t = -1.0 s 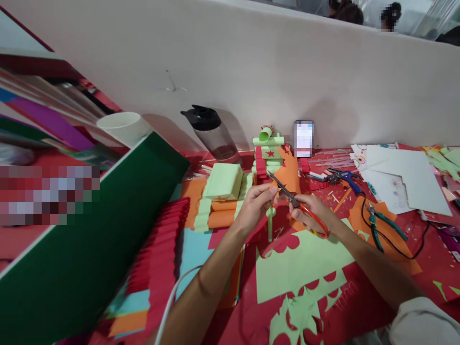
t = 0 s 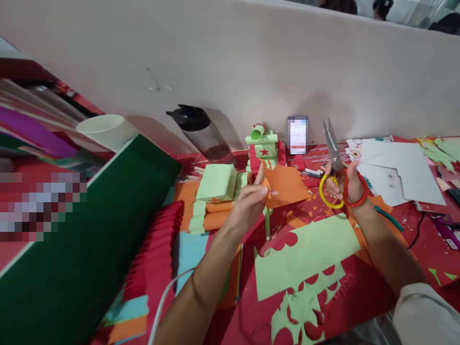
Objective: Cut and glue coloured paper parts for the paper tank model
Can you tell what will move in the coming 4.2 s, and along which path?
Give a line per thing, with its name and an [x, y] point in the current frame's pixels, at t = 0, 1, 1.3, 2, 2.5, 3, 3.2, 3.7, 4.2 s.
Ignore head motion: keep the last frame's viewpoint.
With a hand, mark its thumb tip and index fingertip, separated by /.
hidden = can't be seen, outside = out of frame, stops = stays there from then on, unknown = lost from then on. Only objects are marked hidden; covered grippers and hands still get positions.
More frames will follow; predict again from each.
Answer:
red and yellow handled scissors: [306, 196] [326, 172] [318, 182] [311, 180] [307, 183] [306, 194] [303, 197] stops
large orange paper sheet: [295, 210] [309, 261] stops
small orange paper cutout: hidden [304, 215] [304, 204] [297, 194] [290, 189] [271, 179] [270, 180] [278, 185] [277, 183]

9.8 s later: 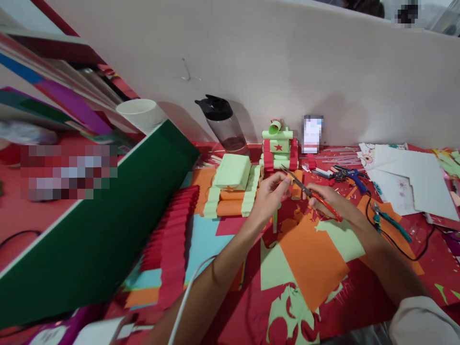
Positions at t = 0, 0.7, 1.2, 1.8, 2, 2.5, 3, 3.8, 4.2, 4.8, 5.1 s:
red and yellow handled scissors: [310, 193] [308, 193] [307, 193] [317, 181] [319, 180] [321, 179] [323, 177] [305, 192] stops
small orange paper cutout: [290, 177] [289, 177] [288, 177] [301, 193] [303, 192] [304, 190] [304, 187] [280, 172] [284, 176] stops
left hand: [293, 178]/[288, 188] [295, 179]/[289, 190] [293, 178]/[289, 189] [306, 194]/[298, 204] [307, 195]/[299, 204] [310, 196]/[302, 199] [308, 191]/[301, 193] [285, 171]/[279, 181] [290, 175]/[282, 184] stops
right hand: [302, 201]/[306, 202] [300, 201]/[305, 202] [301, 198]/[303, 202] [302, 192]/[309, 181] [304, 192]/[311, 180] [305, 190]/[313, 178] [306, 188]/[316, 177] [294, 203]/[300, 198] stops

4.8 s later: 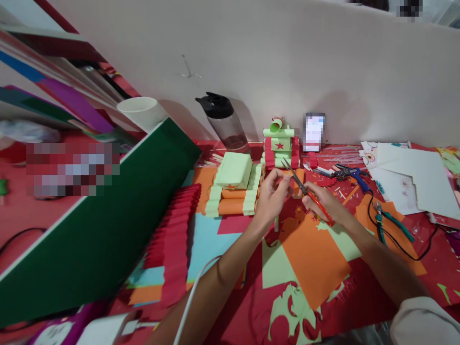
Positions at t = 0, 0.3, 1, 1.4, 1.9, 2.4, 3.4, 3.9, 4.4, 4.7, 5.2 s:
red and yellow handled scissors: [306, 192] [307, 192] [307, 194] [306, 194] [306, 194] [306, 193] [306, 193] [305, 193] [313, 183] [321, 179] [321, 178]
small orange paper cutout: [286, 174] [286, 175] [286, 174] [286, 174] [285, 174] [284, 174] [286, 174] [287, 174] [294, 178] [304, 190] [304, 186]
left hand: [292, 175]/[285, 184] [291, 175]/[285, 184] [291, 173]/[287, 181] [291, 173]/[287, 181] [292, 173]/[287, 181] [292, 174]/[286, 182] [293, 173]/[284, 183] [295, 174]/[286, 185] [299, 179]/[293, 186] [309, 192]/[302, 197] [309, 190]/[302, 194]
right hand: [296, 199]/[300, 199] [295, 199]/[301, 199] [302, 201]/[300, 200] [302, 202]/[300, 200] [295, 204]/[303, 201] [295, 203]/[303, 201] [298, 200]/[302, 200] [299, 198]/[301, 201] [302, 191]/[305, 188] [304, 188]/[313, 177] [304, 189]/[313, 178]

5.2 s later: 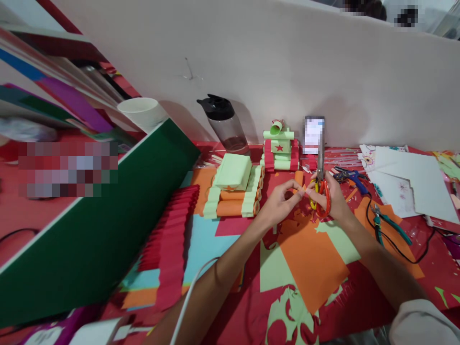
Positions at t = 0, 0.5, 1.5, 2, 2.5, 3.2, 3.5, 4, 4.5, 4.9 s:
red and yellow handled scissors: [320, 180] [307, 190] [304, 194] stops
small orange paper cutout: [303, 189] [288, 176] stops
left hand: [308, 193]/[301, 196] [292, 176]/[287, 184] [291, 176]/[285, 184] stops
right hand: [303, 191]/[312, 180] [299, 199]/[301, 194] [294, 203]/[299, 201] stops

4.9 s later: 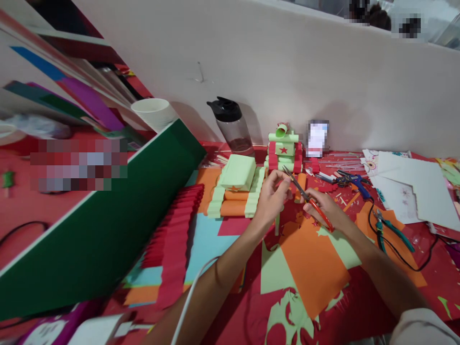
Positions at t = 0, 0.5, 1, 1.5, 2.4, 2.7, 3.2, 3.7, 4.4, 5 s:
red and yellow handled scissors: [307, 197] [307, 198] [307, 198] [306, 198] [305, 197] [314, 192] [338, 214] [354, 233] stops
small orange paper cutout: [290, 177] [290, 178] [291, 178] [292, 179] [292, 180] [295, 182] [296, 186] [314, 201] [311, 216] [310, 217]
left hand: [292, 177]/[288, 184] [293, 177]/[289, 184] [295, 178]/[289, 185] [296, 178]/[290, 186] [296, 179]/[290, 187] [296, 182]/[294, 188] [299, 182]/[291, 188] [320, 203]/[310, 206] [316, 222]/[307, 224] [314, 223]/[305, 224]
right hand: [297, 207]/[303, 206] [299, 207]/[301, 206] [298, 205]/[302, 206] [300, 202]/[301, 205] [299, 202]/[301, 206] [304, 198]/[309, 200] [348, 220]/[340, 218] [326, 219]/[324, 214] [311, 219]/[311, 215] [313, 220]/[314, 214]

